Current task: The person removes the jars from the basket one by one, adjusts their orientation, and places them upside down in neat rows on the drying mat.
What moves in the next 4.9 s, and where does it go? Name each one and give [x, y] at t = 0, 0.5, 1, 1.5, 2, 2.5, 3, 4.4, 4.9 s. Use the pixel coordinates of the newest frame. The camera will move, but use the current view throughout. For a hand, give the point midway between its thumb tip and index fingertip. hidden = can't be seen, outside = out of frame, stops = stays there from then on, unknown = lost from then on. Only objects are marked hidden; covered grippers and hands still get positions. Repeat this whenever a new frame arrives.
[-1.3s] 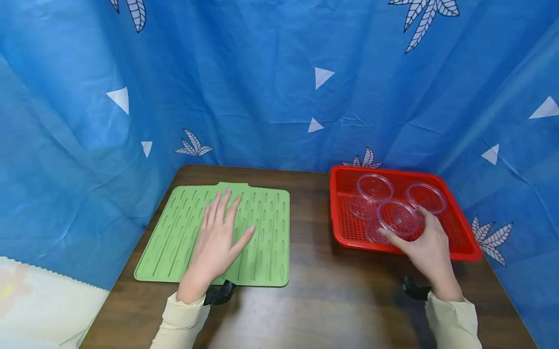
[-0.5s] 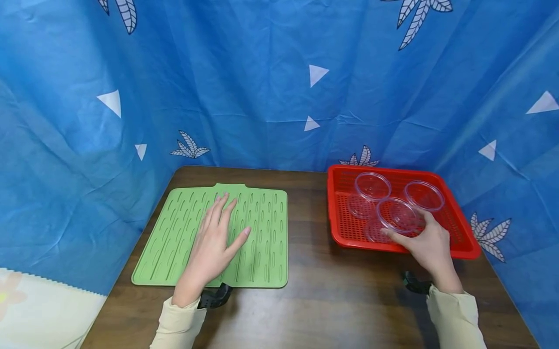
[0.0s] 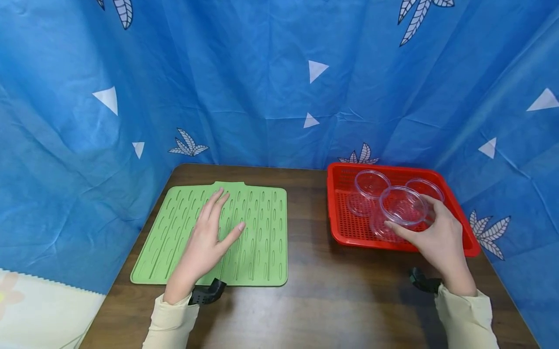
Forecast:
clear plastic jar: [397, 213] [381, 203] [354, 200] [320, 205] [312, 211] [308, 203] [306, 194] [311, 179] [307, 192]
left hand: [234, 209] [240, 199] [267, 194] [299, 201] [301, 206] [296, 201] [276, 180] [269, 175] [272, 182]
right hand: [409, 210] [391, 196] [364, 192] [326, 202] [316, 209] [317, 204] [338, 190] [340, 185] [338, 192]

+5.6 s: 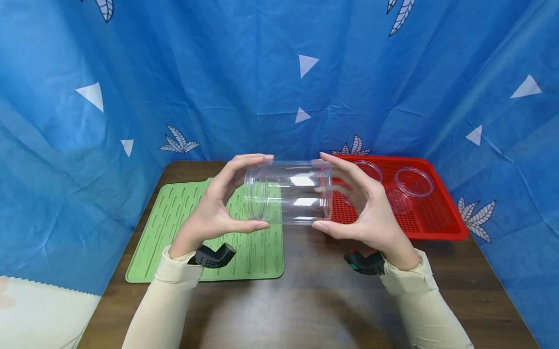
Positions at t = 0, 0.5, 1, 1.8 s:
clear plastic jar: [289, 192] [258, 181] [230, 166] [189, 161]
left hand: [265, 192] [231, 187] [192, 214] [168, 253]
right hand: [320, 190] [285, 174] [242, 157] [187, 154]

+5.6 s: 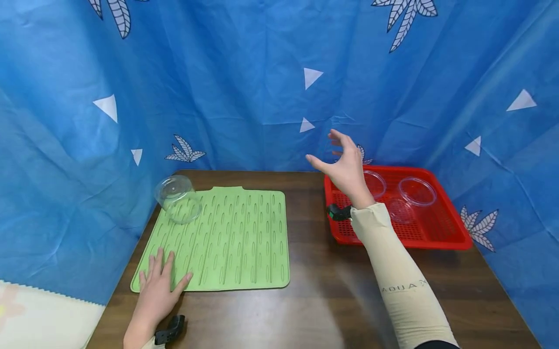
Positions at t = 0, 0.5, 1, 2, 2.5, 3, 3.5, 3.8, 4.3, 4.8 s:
clear plastic jar: [366, 192] [366, 192] [366, 192] [370, 186] [370, 173] [357, 167] [340, 167] [333, 172] [324, 177] [322, 177]
right hand: [320, 141] [377, 147] [374, 176] [377, 182] [376, 169] [358, 165] [337, 165] [324, 171] [304, 178] [299, 180]

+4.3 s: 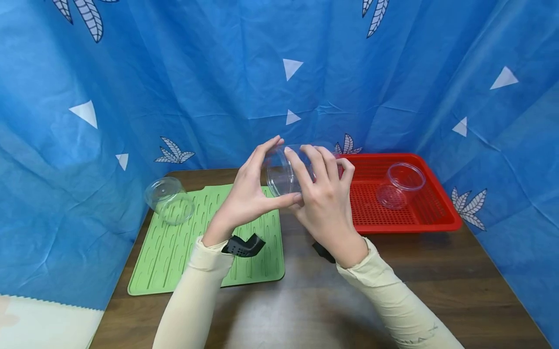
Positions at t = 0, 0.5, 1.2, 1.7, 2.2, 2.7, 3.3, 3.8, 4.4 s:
clear plastic jar: [301, 170] [300, 170] [290, 173] [294, 185] [295, 188] [290, 188] [263, 173] [242, 166] [224, 169]
left hand: [290, 167] [288, 171] [273, 173] [274, 181] [275, 184] [270, 182] [218, 190] [201, 213] [174, 258]
right hand: [286, 172] [282, 174] [315, 171] [322, 175] [317, 181] [312, 180] [280, 163] [242, 158] [222, 160]

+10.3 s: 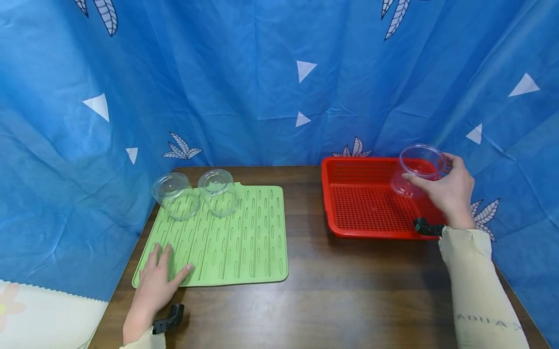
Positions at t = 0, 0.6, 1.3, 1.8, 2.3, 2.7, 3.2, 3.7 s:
clear plastic jar: [418, 171] [394, 126] [349, 117] [340, 131] [324, 139] [321, 147] [318, 154] [301, 147]
left hand: [177, 256] [199, 183] [290, 123] [317, 129] [301, 138] [296, 146] [294, 150] [269, 147]
right hand: [432, 163] [394, 122] [328, 116] [311, 126] [340, 140] [354, 135] [339, 143] [324, 134]

